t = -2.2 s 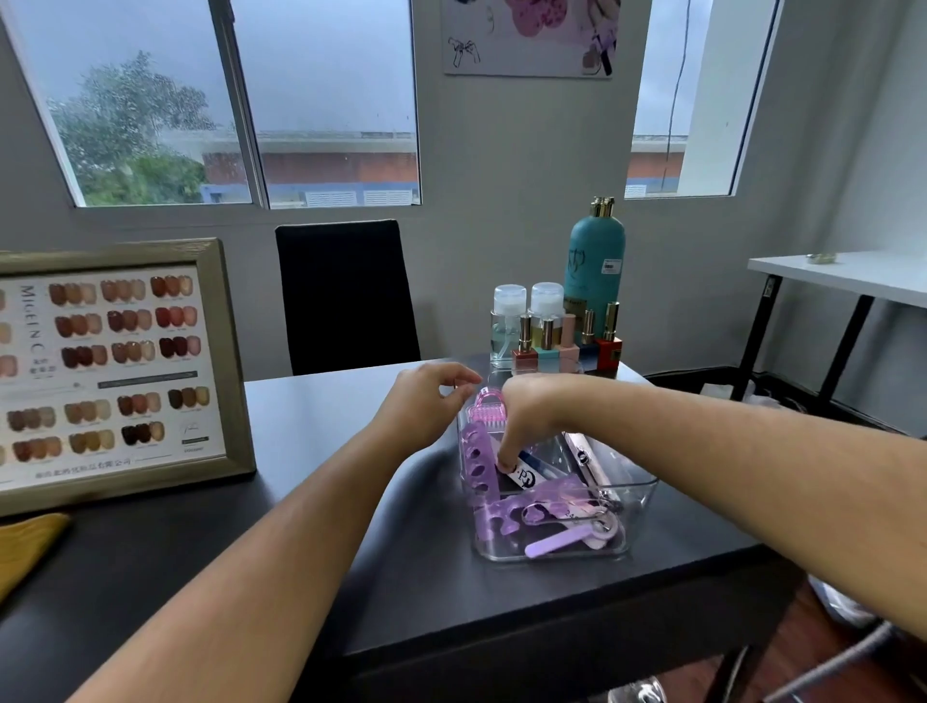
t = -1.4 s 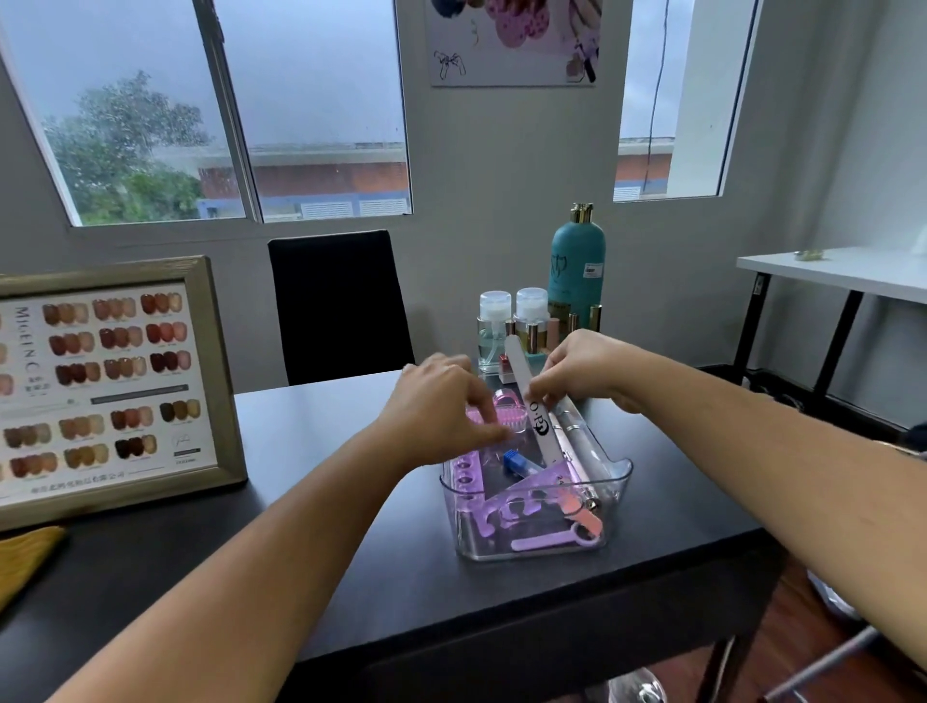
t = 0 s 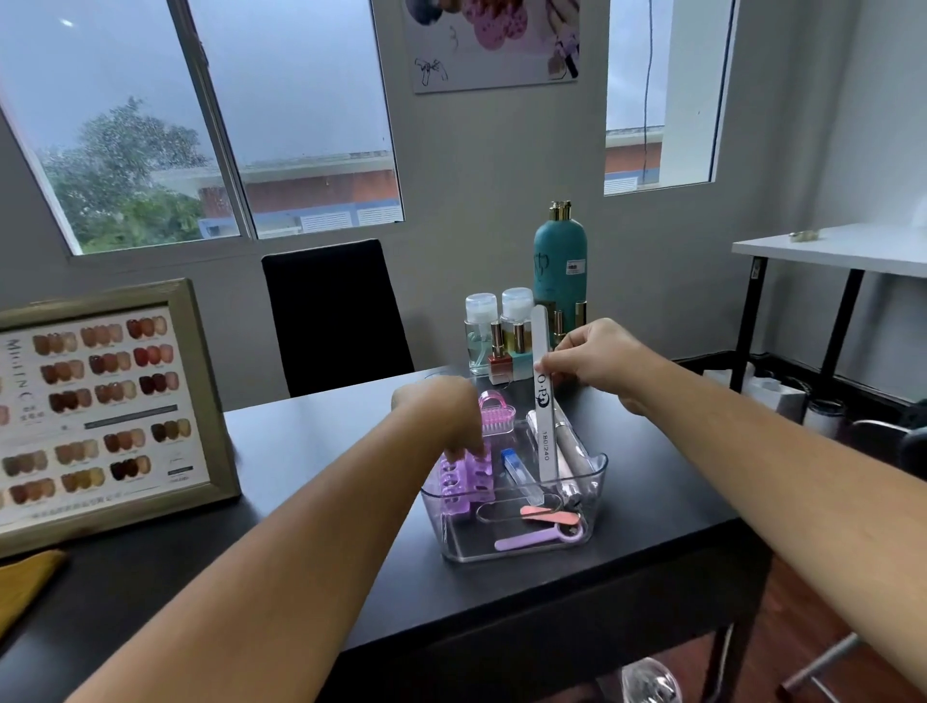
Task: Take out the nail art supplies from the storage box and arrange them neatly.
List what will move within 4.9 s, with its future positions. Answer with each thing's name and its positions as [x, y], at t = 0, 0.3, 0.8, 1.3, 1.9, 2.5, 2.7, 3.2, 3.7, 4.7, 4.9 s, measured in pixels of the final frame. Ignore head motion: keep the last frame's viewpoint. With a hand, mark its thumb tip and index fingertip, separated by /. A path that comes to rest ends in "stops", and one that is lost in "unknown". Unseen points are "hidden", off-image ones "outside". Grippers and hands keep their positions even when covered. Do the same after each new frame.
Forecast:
white nail file with black logo: [545, 399] [542, 396] [541, 406] [543, 399] [549, 386] [556, 380] [554, 380] [563, 361] [559, 391] [562, 444] [563, 445]
left hand: [484, 450]/[457, 439] [480, 488]/[467, 458] [479, 496]/[469, 459] [504, 489]/[501, 454] [527, 454]/[520, 422] [504, 455]/[527, 448] [527, 464]/[532, 460] [546, 448]/[556, 425] [538, 448]/[541, 435] [546, 467]/[559, 450] [545, 468]/[561, 451]
right hand: [531, 367]/[551, 372] [529, 363]/[547, 368] [532, 378]/[546, 381] [534, 367]/[545, 372] [542, 356]/[551, 357] [550, 350]/[560, 351] [548, 351]/[558, 352] [557, 332]/[567, 332] [546, 360]/[557, 358] [531, 420]/[551, 410] [534, 420]/[549, 410]

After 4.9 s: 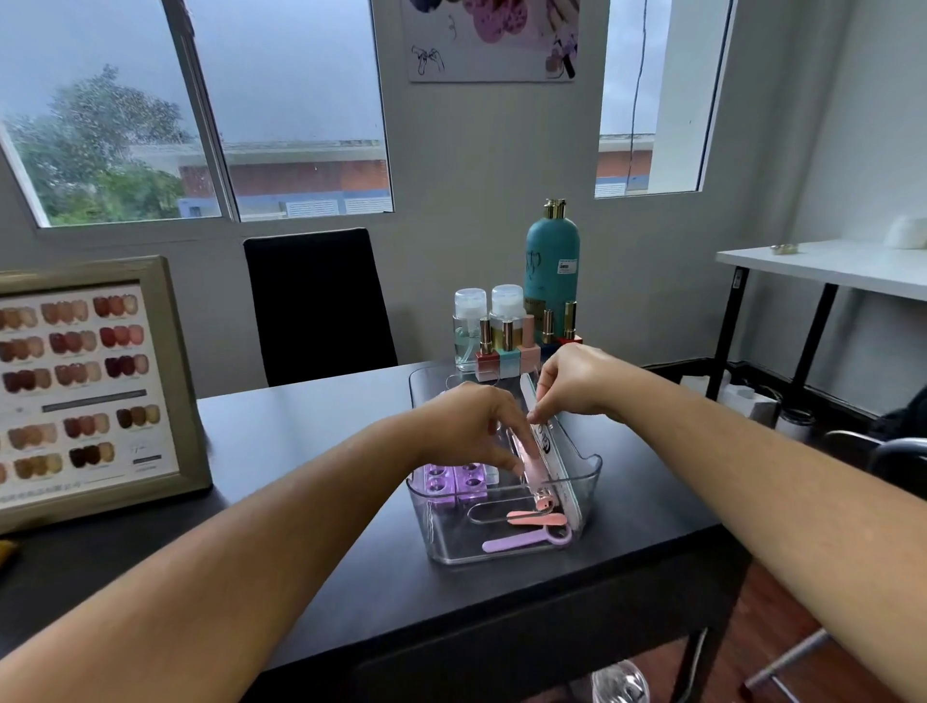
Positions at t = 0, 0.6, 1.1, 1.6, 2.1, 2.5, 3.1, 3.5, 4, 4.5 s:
white nail file with black logo: [549, 445] [545, 462] [543, 461] [544, 463] [543, 463] [545, 463] [552, 484] [546, 470] [540, 479] [542, 478]
pink nail drill pen: [533, 467] [522, 471] [520, 464] [520, 464] [520, 464] [520, 464] [526, 481] [512, 482] [514, 480] [521, 479]
small orange nail file: [537, 519] [537, 519] [528, 523] [523, 525] [504, 530] [483, 530] stops
lilac tool with ring end: [526, 541] [526, 541] [526, 541] [506, 540] [481, 535] [476, 545] stops
left hand: [531, 468]/[548, 452] [527, 468]/[538, 452] [507, 519]/[499, 504] [505, 536]/[496, 513] [505, 515]/[507, 502] [497, 481]/[502, 464] [518, 481]/[540, 465] [506, 477]/[530, 464] [511, 469]/[520, 442] [513, 469]/[512, 446]
right hand: [521, 419]/[537, 410] [528, 436]/[511, 400] [520, 423]/[512, 395] [521, 422]/[522, 404] [519, 432]/[511, 409] [519, 429]/[509, 411] [523, 429]/[512, 410] [521, 432]/[506, 402] [504, 440]/[544, 429] [529, 449]/[539, 436]

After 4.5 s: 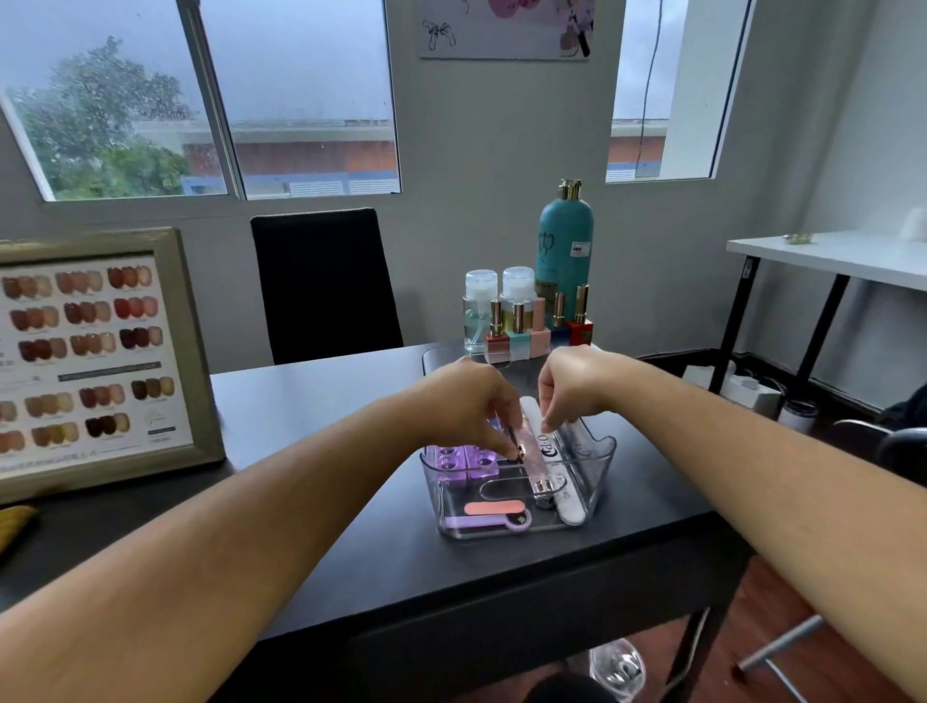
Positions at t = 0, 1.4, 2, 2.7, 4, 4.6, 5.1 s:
white nail file with black logo: [552, 458] [553, 487] stops
pink nail drill pen: [533, 458] [537, 481] stops
small orange nail file: [494, 507] [494, 507] [489, 493] [470, 487] [468, 483] [578, 415] [578, 415]
lilac tool with ring end: [487, 522] [487, 522] [487, 522] [475, 503] [478, 497] stops
left hand: [524, 449]/[522, 426] [458, 421]/[457, 400] [437, 428]/[446, 415] stops
right hand: [540, 430]/[549, 417] [490, 467]/[495, 459] [488, 488]/[501, 475] [472, 510]/[491, 480] [456, 476]/[472, 463] [482, 493]/[496, 477] [480, 482]/[496, 473]

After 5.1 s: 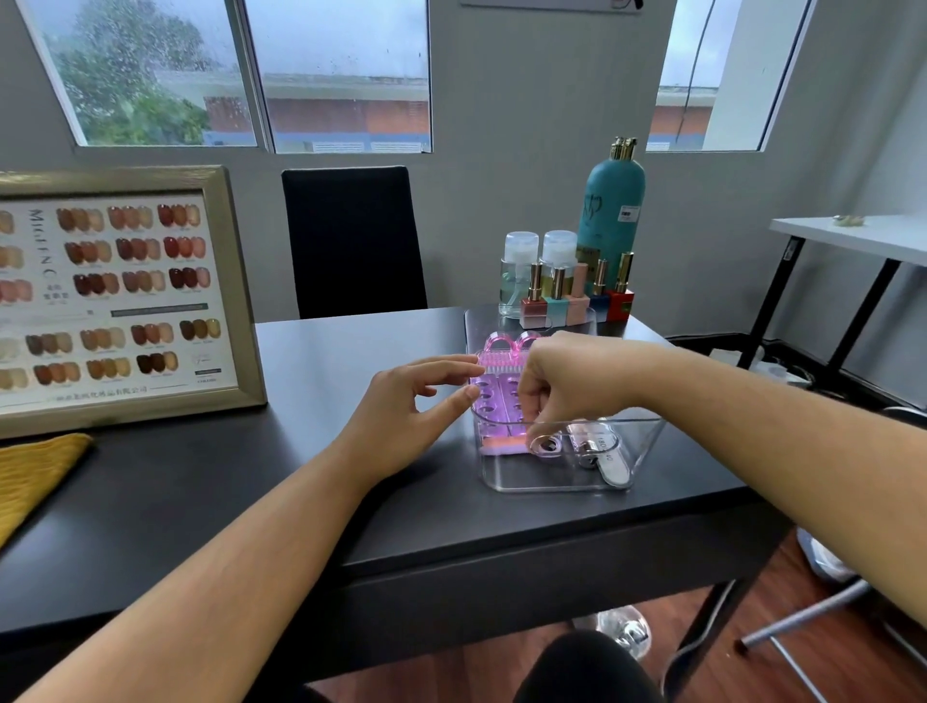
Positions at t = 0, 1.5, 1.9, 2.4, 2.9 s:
clear plastic storage box: [556, 420] [592, 400] [628, 368] [628, 353] [626, 349]
lilac tool with ring end: [520, 448] [639, 386] stops
left hand: [479, 386]/[488, 368] [574, 454]/[527, 372] [624, 404]/[581, 344] [631, 388]/[586, 344] [630, 386]/[587, 341]
right hand: [522, 440]/[539, 432] [662, 454]/[655, 388] [698, 423]/[688, 363] [677, 405]/[694, 343] [673, 391]/[714, 327]

